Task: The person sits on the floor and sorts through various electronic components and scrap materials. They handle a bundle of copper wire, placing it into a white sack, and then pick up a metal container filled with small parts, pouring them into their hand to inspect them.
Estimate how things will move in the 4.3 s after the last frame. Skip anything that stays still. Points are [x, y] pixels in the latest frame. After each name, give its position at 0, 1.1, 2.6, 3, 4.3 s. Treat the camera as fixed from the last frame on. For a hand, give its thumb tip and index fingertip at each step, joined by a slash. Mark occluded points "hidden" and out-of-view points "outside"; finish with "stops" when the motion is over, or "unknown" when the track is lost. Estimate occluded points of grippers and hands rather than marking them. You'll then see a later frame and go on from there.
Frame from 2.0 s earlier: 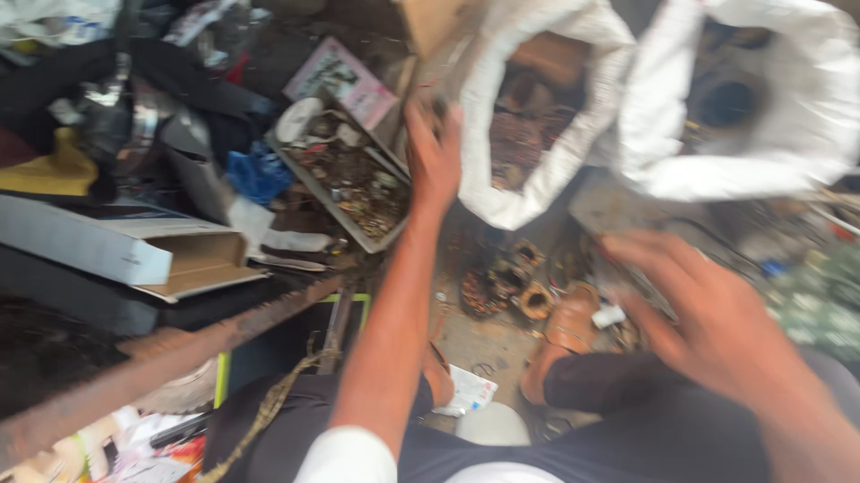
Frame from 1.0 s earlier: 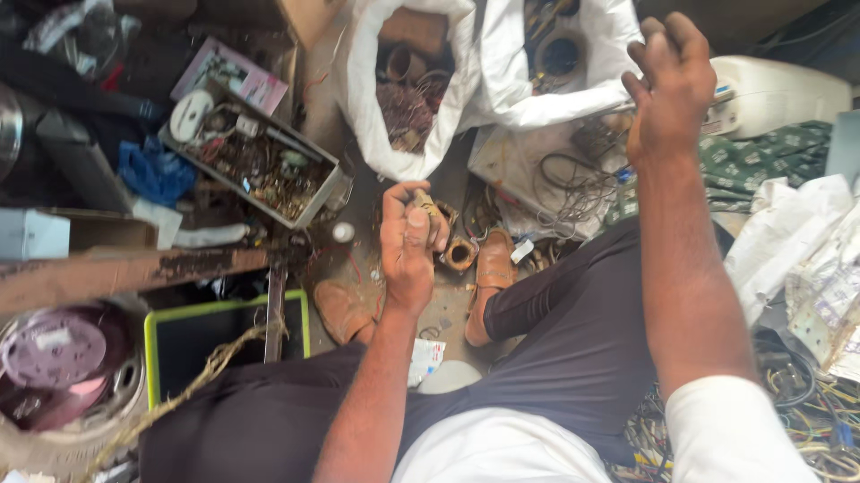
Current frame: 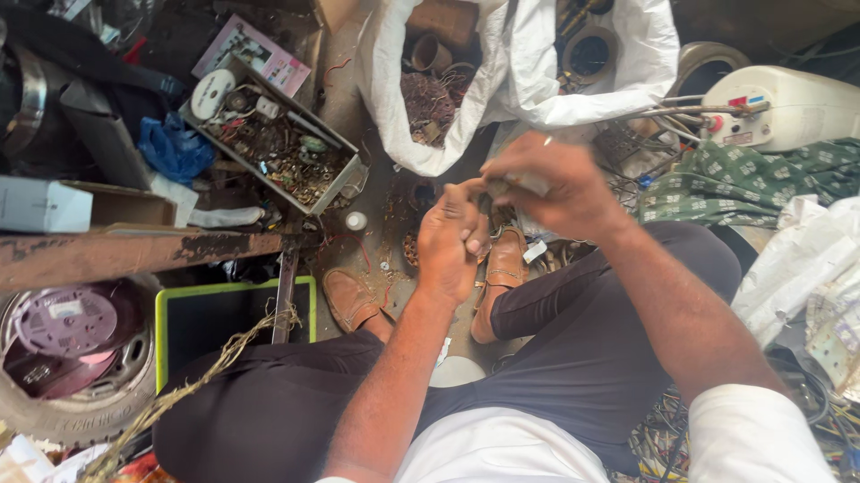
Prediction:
handful of small brass scrap pieces: [476, 215] [441, 238] hidden hidden hidden
left hand: [449, 191]/[484, 187] [369, 200]/[445, 146] [413, 188]/[447, 160] [405, 190]/[436, 168] [170, 31]/[153, 6]
right hand: [508, 189]/[498, 162] [469, 238]/[460, 202] [486, 195]/[473, 173] outside [555, 192]/[544, 159]

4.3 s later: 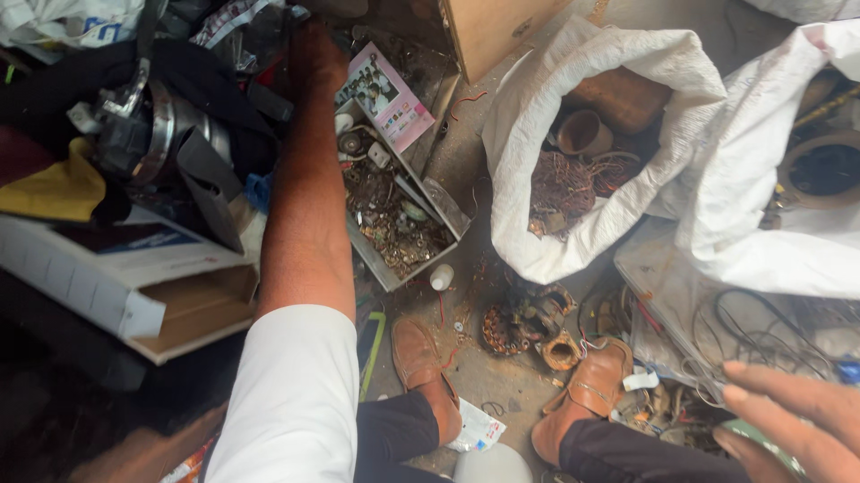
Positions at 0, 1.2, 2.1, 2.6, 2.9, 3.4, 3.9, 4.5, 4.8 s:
small dark metal parts: hidden hidden hidden hidden [310, 55] [325, 55] [341, 55] [346, 61] [349, 63]
left hand: [332, 52]/[322, 25] [326, 48]/[322, 40] [329, 44]/[322, 37] [331, 39]/[324, 38] [289, 34]/[302, 44] [366, 118]/[346, 93] [342, 36]/[348, 54] [371, 70]/[361, 65] [357, 46]/[358, 54]
right hand: [722, 431]/[725, 393] [699, 434]/[678, 397] [695, 434]/[669, 391] [694, 439]/[665, 389] [696, 431]/[665, 393] [696, 429]/[661, 397] [692, 430]/[661, 398] [686, 429]/[659, 394] [686, 428]/[660, 394]

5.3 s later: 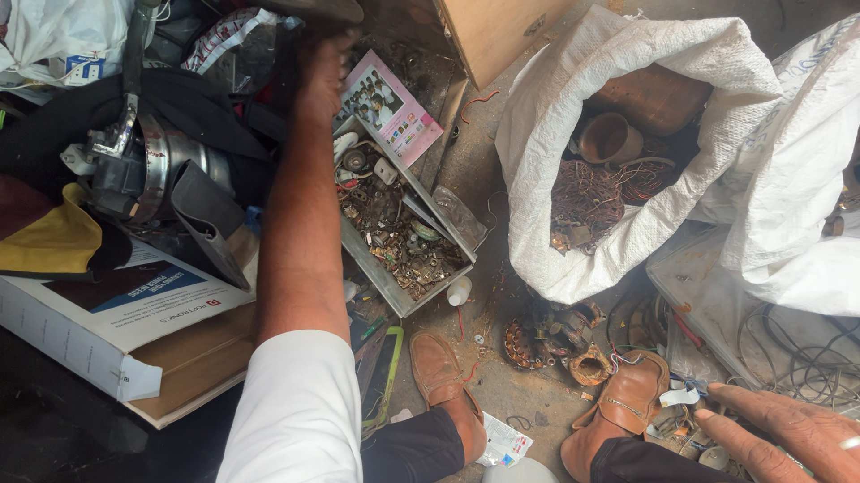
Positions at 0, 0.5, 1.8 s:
left hand: [352, 35]/[352, 39] [364, 45]/[353, 39] [413, 59]/[384, 69]
right hand: [730, 454]/[696, 414] [725, 454]/[694, 413] [708, 480]/[694, 406]

